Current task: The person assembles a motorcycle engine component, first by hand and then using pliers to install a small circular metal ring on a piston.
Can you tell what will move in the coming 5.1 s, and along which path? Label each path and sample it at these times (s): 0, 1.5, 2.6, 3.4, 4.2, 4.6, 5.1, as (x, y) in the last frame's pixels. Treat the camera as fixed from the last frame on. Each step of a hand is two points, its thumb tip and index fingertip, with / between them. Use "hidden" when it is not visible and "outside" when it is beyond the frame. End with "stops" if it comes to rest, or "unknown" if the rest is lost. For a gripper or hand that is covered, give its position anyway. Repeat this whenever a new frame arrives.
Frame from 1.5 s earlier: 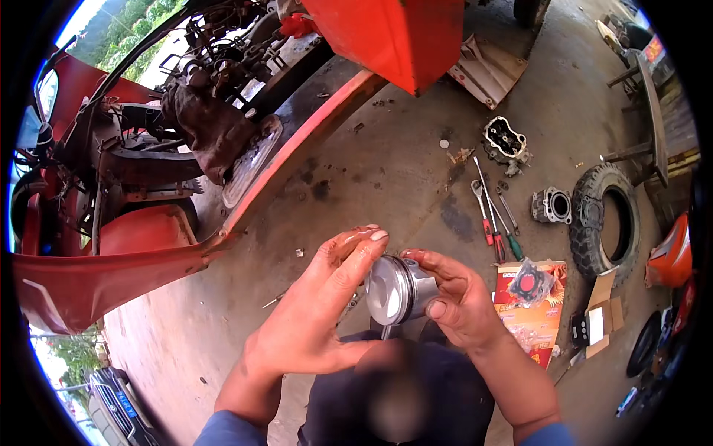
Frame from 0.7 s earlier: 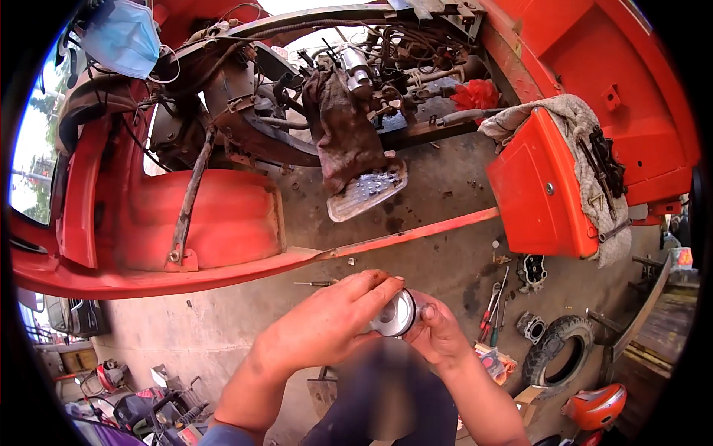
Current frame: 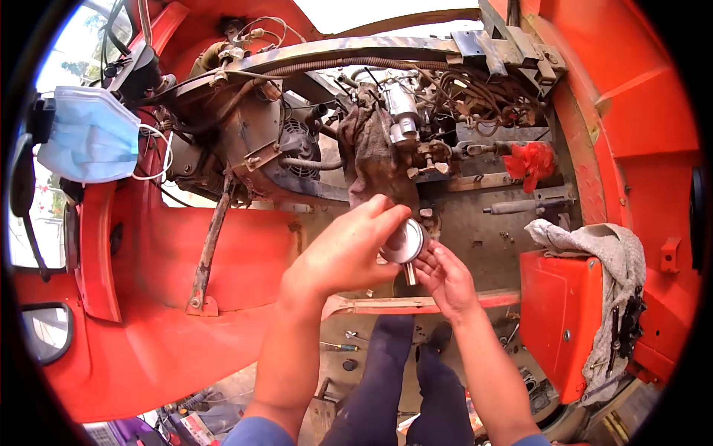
silver piston: (404, 241) (341, 93) (351, 96) (347, 98) (342, 96) stops
steel piston pin: (410, 274) (346, 109) (347, 113) (353, 114) (352, 110) (348, 110) (336, 110)
left hand: (390, 265)/(403, 216) (341, 105)/(341, 84) (343, 107)/(352, 83) (340, 110)/(349, 86) (338, 107)/(343, 83) (332, 107)/(337, 83) (330, 105)/(339, 82)
right hand: (433, 254)/(415, 245) (361, 133)/(362, 122) (355, 123)/(356, 126) (355, 118)/(355, 122) (357, 116)/(350, 120) (350, 115)/(346, 120) (335, 112)/(333, 113)

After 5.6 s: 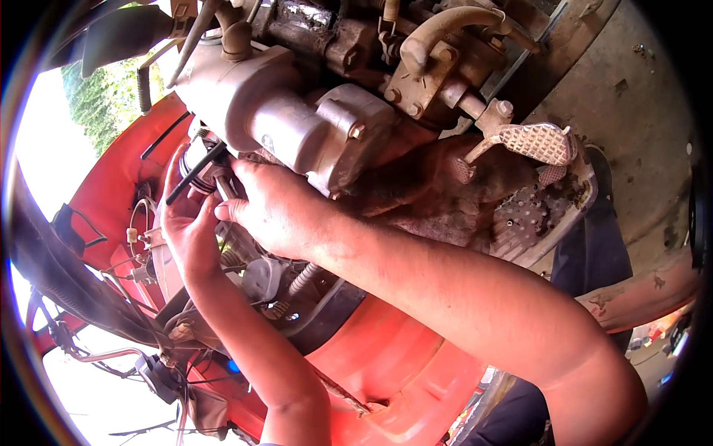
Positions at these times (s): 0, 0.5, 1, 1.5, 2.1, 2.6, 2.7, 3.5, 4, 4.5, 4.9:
silver piston: (203, 165) (197, 173) (196, 180) (191, 189) (196, 189) (194, 194) (194, 195) (198, 196) (200, 201) (201, 201) (204, 193)
steel piston pin: (226, 191) (217, 189) (221, 189) (221, 194) (221, 193) (222, 197) (221, 197) (224, 201) (225, 203) (226, 205) (232, 200)
left hand: (215, 191)/(194, 158) (210, 196)/(187, 160) (203, 204)/(189, 169) (202, 205)/(181, 181) (207, 198)/(192, 176) (211, 200)/(186, 173) (212, 201)/(183, 172) (219, 195)/(203, 179) (223, 202)/(189, 174) (221, 198)/(205, 178) (227, 204)/(192, 169)
right hand: (216, 206)/(228, 185) (209, 210)/(224, 170) (212, 200)/(233, 169) (211, 210)/(220, 181) (218, 213)/(224, 187) (217, 210)/(223, 185) (216, 210)/(223, 187) (218, 209)/(225, 189) (218, 211)/(226, 193) (222, 210)/(228, 195) (231, 209)/(238, 198)

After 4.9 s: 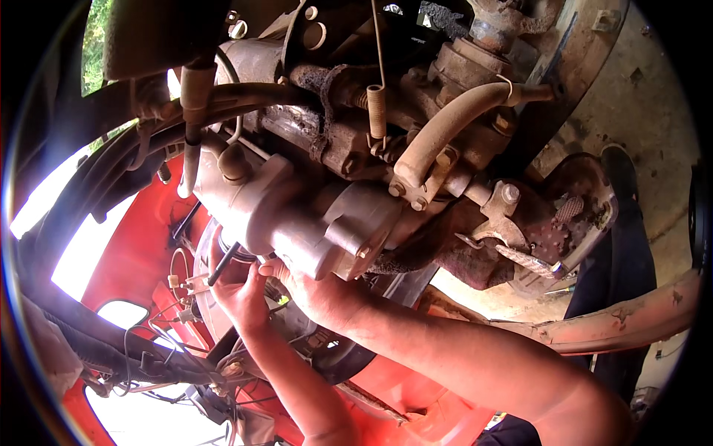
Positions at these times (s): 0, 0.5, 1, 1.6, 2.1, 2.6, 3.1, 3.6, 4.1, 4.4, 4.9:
silver piston: (237, 250) (241, 233) (246, 221) hidden hidden hidden (243, 220) (239, 219) (240, 220) (238, 226) (238, 232)
steel piston pin: (265, 259) (262, 250) (281, 245) (285, 226) (282, 227) (275, 229) (270, 240) (259, 242) (255, 247) stops
left hand: (261, 259)/(222, 227) (257, 251)/(228, 220) (268, 248)/(235, 211) (280, 239)/(244, 203) (279, 232)/(238, 200) (275, 244)/(239, 199) (247, 241)/(223, 203) (245, 241)/(226, 208) (240, 245)/(222, 217) (240, 253)/(228, 228) (237, 251)/(225, 226)
right hand: (265, 266)/(270, 257) (259, 258)/(270, 241) (279, 248)/(293, 242) (286, 236)/(307, 241) (285, 238)/(305, 246) (278, 241)/(299, 251) (270, 252)/(288, 247) (262, 259)/(284, 252) (257, 264)/(280, 260) (256, 269)/(276, 264) (268, 261)/(277, 256)

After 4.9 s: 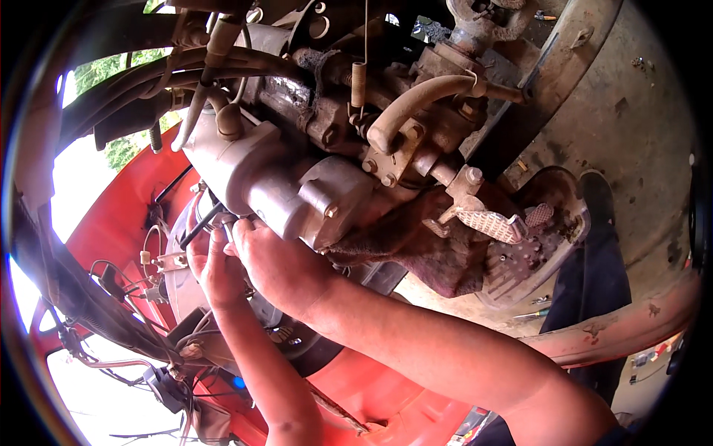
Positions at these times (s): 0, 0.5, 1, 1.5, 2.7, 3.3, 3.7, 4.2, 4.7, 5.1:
silver piston: (216, 212) (210, 216) (210, 220) (211, 221) (227, 216) (217, 221) (214, 225) (217, 225) stops
left hand: (213, 229)/(205, 204) (217, 234)/(200, 207) (216, 235)/(202, 210) (220, 236)/(203, 207) (228, 231)/(208, 200) (217, 232)/(207, 205) (211, 237)/(201, 213) (213, 231)/(210, 211) (221, 231)/(205, 202) (223, 235)/(204, 207)
right hand: (242, 242)/(251, 239) (239, 238)/(242, 236) (238, 233)/(232, 234) (253, 225)/(251, 227) (249, 236)/(263, 237) (249, 252)/(267, 236) (246, 257)/(258, 235) (249, 260)/(254, 232) (247, 253)/(253, 223) (240, 248)/(250, 225)

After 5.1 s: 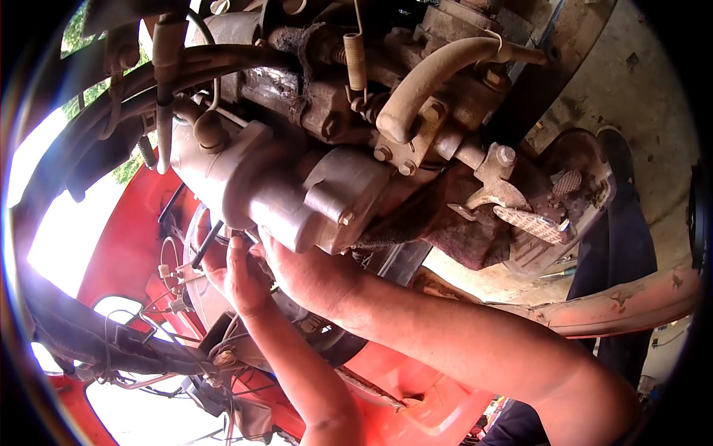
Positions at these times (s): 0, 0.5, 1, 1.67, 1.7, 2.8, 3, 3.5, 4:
silver piston: (232, 232) (236, 233) (229, 217) (227, 220) (228, 217) (223, 220) (227, 219) (221, 255) hidden
steel piston pin: (253, 236) (254, 238) (244, 223) (238, 218) (240, 216) hidden hidden hidden hidden
left hand: (235, 238)/(211, 213) (231, 235)/(209, 213) (231, 229)/(205, 202) (242, 229)/(205, 198) (245, 228)/(204, 196) (259, 213)/(216, 209) (264, 212)/(218, 210) (417, 310)/(399, 299) (561, 362)/(550, 370)
right hand: (256, 248)/(262, 222) (252, 244)/(263, 221) (258, 241)/(257, 233) (292, 256)/(254, 216) (295, 257)/(256, 215) (647, 263)/(646, 243) (649, 275)/(651, 261) (638, 271)/(647, 268) (639, 273)/(650, 265)

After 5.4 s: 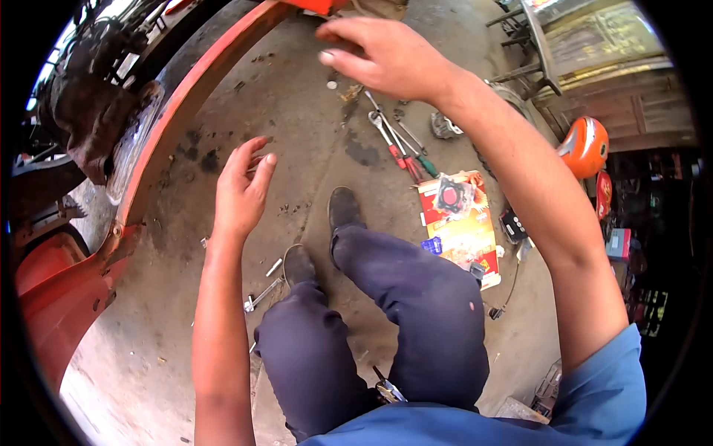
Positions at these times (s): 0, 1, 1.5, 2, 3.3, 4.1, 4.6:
black-handled needle-nose pliers: hidden (416, 303) (416, 303) (416, 303) (416, 303) (422, 290) (565, 362)
small metal circlip: hidden hidden hidden (438, 214) (529, 183) (397, 224) (348, 371)
left hand: (270, 157)/(263, 140) (317, 136)/(298, 114) (340, 154)/(322, 127) (367, 156)/(357, 152) (531, 190)/(524, 178) (396, 228)/(395, 213) (341, 390)/(338, 354)
right hand: (332, 61)/(332, 41) (433, 247)/(441, 241) (427, 224)/(429, 223) (437, 217)/(436, 213) (447, 273)/(449, 271) (428, 275)/(424, 275) (532, 369)/(524, 326)

